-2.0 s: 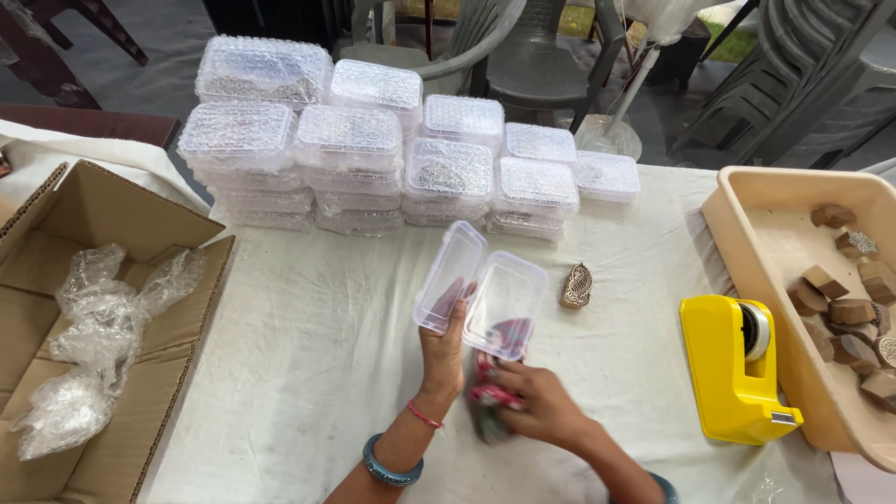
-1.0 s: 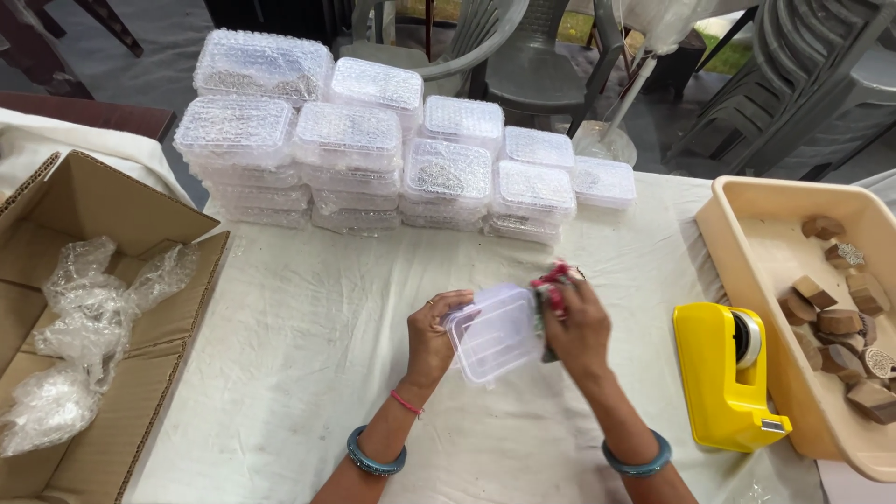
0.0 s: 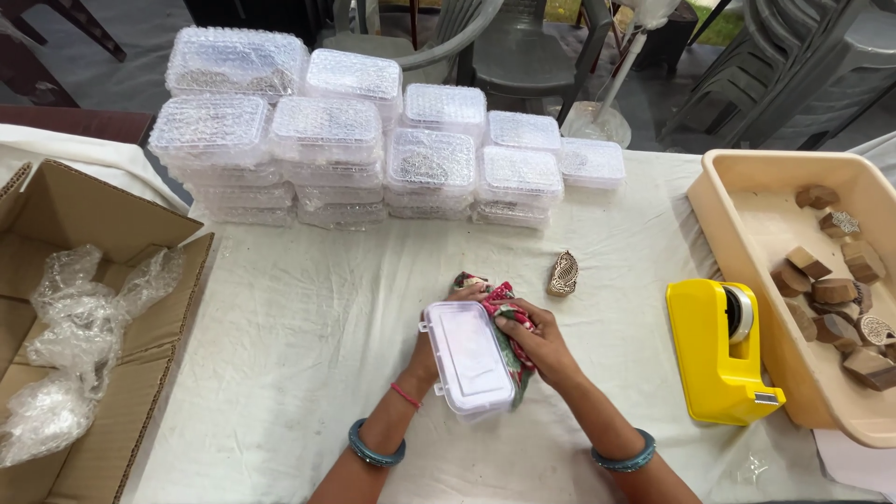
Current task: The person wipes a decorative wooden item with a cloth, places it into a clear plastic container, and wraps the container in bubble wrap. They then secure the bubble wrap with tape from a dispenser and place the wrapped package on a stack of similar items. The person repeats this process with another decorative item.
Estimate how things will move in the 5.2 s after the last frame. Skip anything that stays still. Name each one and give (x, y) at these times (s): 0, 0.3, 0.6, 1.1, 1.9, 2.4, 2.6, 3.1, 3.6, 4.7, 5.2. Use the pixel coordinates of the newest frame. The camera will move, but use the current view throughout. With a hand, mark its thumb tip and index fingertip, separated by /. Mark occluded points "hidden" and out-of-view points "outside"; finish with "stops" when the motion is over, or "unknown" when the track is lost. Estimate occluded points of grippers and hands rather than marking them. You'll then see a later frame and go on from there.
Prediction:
clear plastic container with hinged lid: (468, 357) (462, 354) (436, 330) (463, 323) (480, 294) (475, 304) (490, 297) (494, 289) stops
red, green and white knitted cloth: (507, 322) (496, 310) (472, 364) (530, 318) (491, 304) (567, 331) (664, 355) (622, 348) (640, 331) stops
carved wooden printing block: (563, 273) (563, 273) (563, 273) (563, 273) (563, 273) (563, 273) (563, 273) (563, 273) (558, 276) (479, 308) (482, 308)
left hand: (478, 326)/(482, 293) (468, 313)/(474, 289) (420, 289)/(420, 275) (433, 291)/(434, 285) (434, 290)/(443, 278) (433, 282)/(443, 280) (448, 270)/(456, 274) stops
right hand: (499, 321)/(491, 311) (489, 300)/(479, 293) (490, 344)/(477, 339) (522, 339)/(525, 312) (459, 357)/(446, 336) (599, 375)/(588, 361) (649, 362)/(648, 336) (622, 319)/(627, 307) (560, 305)/(552, 240) (470, 326)/(495, 288) (497, 323)/(488, 287)

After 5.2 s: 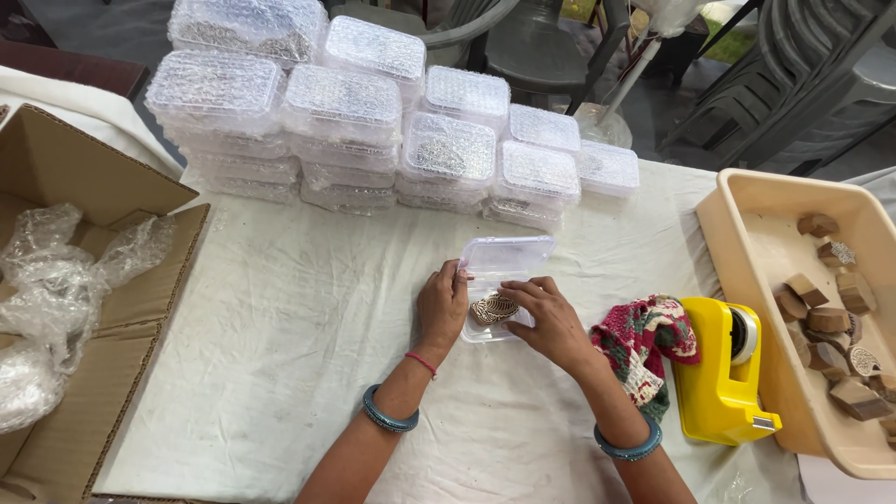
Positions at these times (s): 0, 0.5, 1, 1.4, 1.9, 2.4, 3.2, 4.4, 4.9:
clear plastic container with hinged lid: (500, 287) (507, 301) (511, 308) (514, 310) (514, 306) (514, 309) (529, 310) (527, 284) (531, 291)
carved wooden printing block: (493, 308) (498, 304) (498, 304) (500, 305) (500, 302) (500, 304) (522, 302) (529, 295) (529, 295)
left hand: (463, 268)/(464, 263) (458, 272)/(472, 262) (483, 311)/(485, 288) (497, 358)/(480, 275) (497, 355)/(481, 275) (487, 352)/(478, 279) (500, 346)/(504, 266) (186, 299)/(166, 275) (5, 267)/outside
right hand: (507, 325)/(501, 287) (571, 272)/(574, 253) (541, 330)/(538, 280) (537, 342)/(535, 279) (534, 348)/(531, 280) (532, 345)/(533, 282) (536, 346)/(552, 276) (558, 289)/(573, 263) (563, 297)/(573, 269)

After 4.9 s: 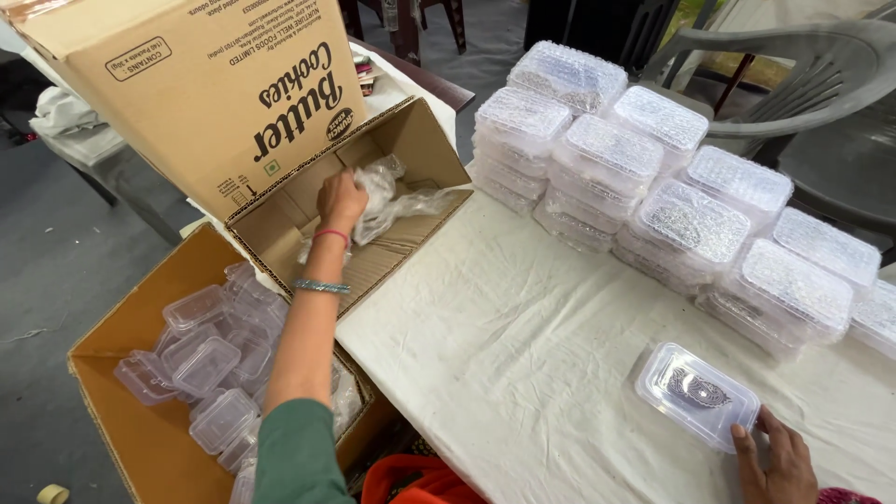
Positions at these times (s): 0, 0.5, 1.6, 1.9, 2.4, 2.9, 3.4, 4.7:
sheet of bubble wrap: (382, 196) (477, 236) (558, 354) (548, 324) (562, 320) (540, 313) (533, 311) (556, 301)
left hand: (354, 186)/(353, 181) (443, 232)/(454, 222) (563, 357)/(553, 314) (530, 326)/(530, 295) (481, 280)/(476, 259) (485, 252)/(490, 245) (462, 261)/(474, 233) (613, 350)/(612, 343)
right hand: (736, 427)/(765, 407) (697, 420)/(755, 386) (599, 342)/(604, 336) (630, 357)/(634, 346) (671, 386)/(677, 376) (667, 420)/(679, 409) (641, 437)/(642, 405) (586, 428)/(594, 430)

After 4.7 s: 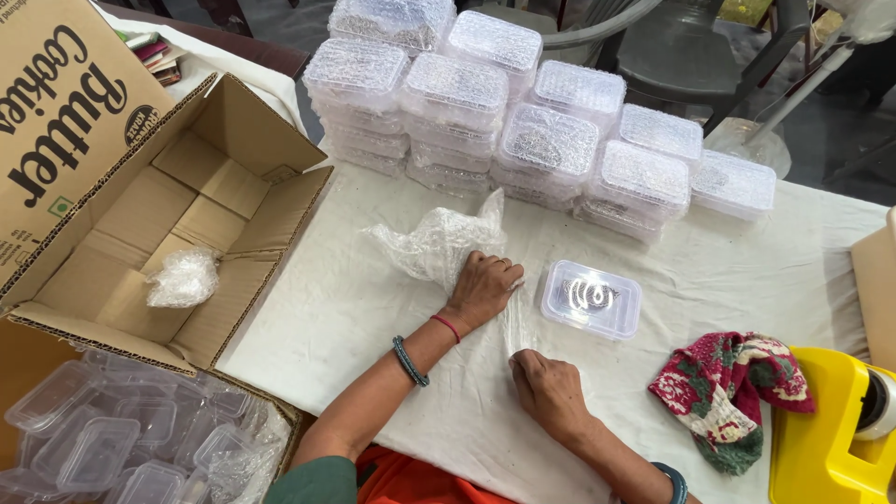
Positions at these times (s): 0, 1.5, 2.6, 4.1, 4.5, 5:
sheet of bubble wrap: (455, 255) (483, 292) (475, 324) (489, 348) (490, 329) (492, 325)
left hand: (520, 283)/(516, 278) (407, 227)/(399, 220) (432, 278)/(421, 265) (453, 342)/(453, 304) (491, 358)/(463, 271) (458, 279)/(428, 237)
right hand: (514, 368)/(521, 367) (594, 271)/(588, 269) (514, 255)/(511, 260) (557, 408)/(557, 374) (536, 297)/(548, 289) (566, 300)/(558, 294)

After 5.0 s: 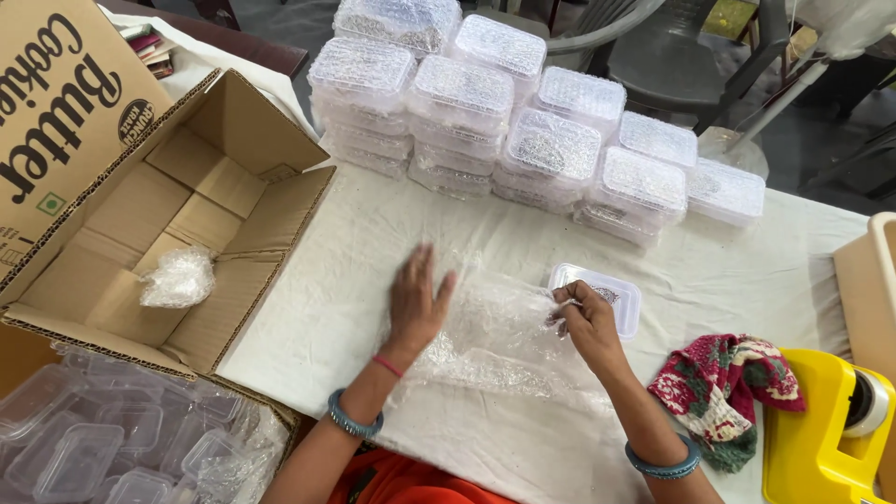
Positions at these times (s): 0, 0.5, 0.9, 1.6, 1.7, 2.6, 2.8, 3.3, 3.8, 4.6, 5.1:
sheet of bubble wrap: (493, 329) (487, 320) (487, 310) (464, 317) (463, 317) (541, 352) (548, 342) (541, 344) (604, 300) (603, 305) (580, 297)
left hand: (459, 283)/(430, 241) (459, 260)/(452, 254) (431, 232)/(428, 240) (383, 233)/(377, 232) (382, 235)/(378, 234) (476, 250)/(479, 232) (495, 252)/(492, 220) (513, 264)/(512, 216) (530, 261)/(549, 208) (574, 338)/(590, 252) (509, 290)/(533, 234)
right hand: (565, 305)/(557, 299) (549, 286)/(547, 283) (561, 280)/(565, 269) (548, 340)/(555, 315) (542, 351)/(550, 322) (603, 341)/(613, 265) (605, 323)/(632, 278) (594, 370)/(604, 350) (663, 302)/(667, 291) (604, 313)/(591, 297) (593, 327)/(623, 261)

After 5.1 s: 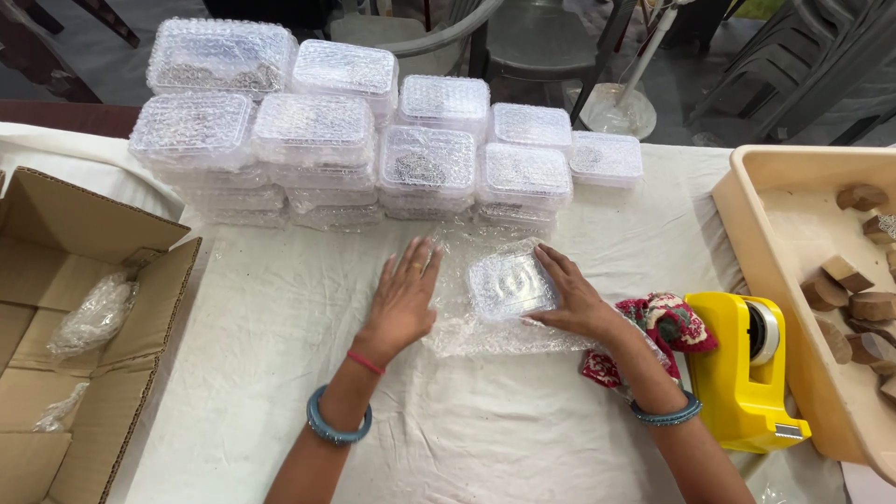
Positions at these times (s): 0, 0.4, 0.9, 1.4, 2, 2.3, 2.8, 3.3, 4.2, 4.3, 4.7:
clear plastic container with hinged lid: (512, 286) (505, 292) (498, 311) (468, 311) (479, 312) (481, 313) (474, 313) (473, 312) (477, 322) (475, 322) (478, 313)
carved wooden printing block: (512, 281) (503, 291) (497, 327) (478, 334) (478, 334) hidden hidden hidden hidden hidden hidden
sheet of bubble wrap: (501, 298) (505, 306) (500, 328) (469, 302) (492, 307) (479, 312) (484, 321) (476, 319) (489, 326) (486, 326) (492, 318)
left hand: (433, 307)/(440, 245) (491, 336)/(489, 253) (462, 277)/(455, 253) (426, 285)/(406, 248) (477, 342)/(489, 312) (479, 339)/(493, 316) (472, 347)/(458, 346) (448, 336)/(461, 312) (473, 359)/(464, 329) (472, 364)/(466, 330) (460, 322)/(457, 306)
right hand: (522, 322)/(534, 249) (513, 334)/(537, 255) (537, 299)/(532, 291) (543, 290)/(556, 258) (607, 306)/(613, 271) (514, 304)/(508, 275) (492, 340)/(475, 319) (496, 327)/(495, 304) (494, 372)/(492, 367) (494, 355)/(495, 349) (498, 308)/(507, 310)

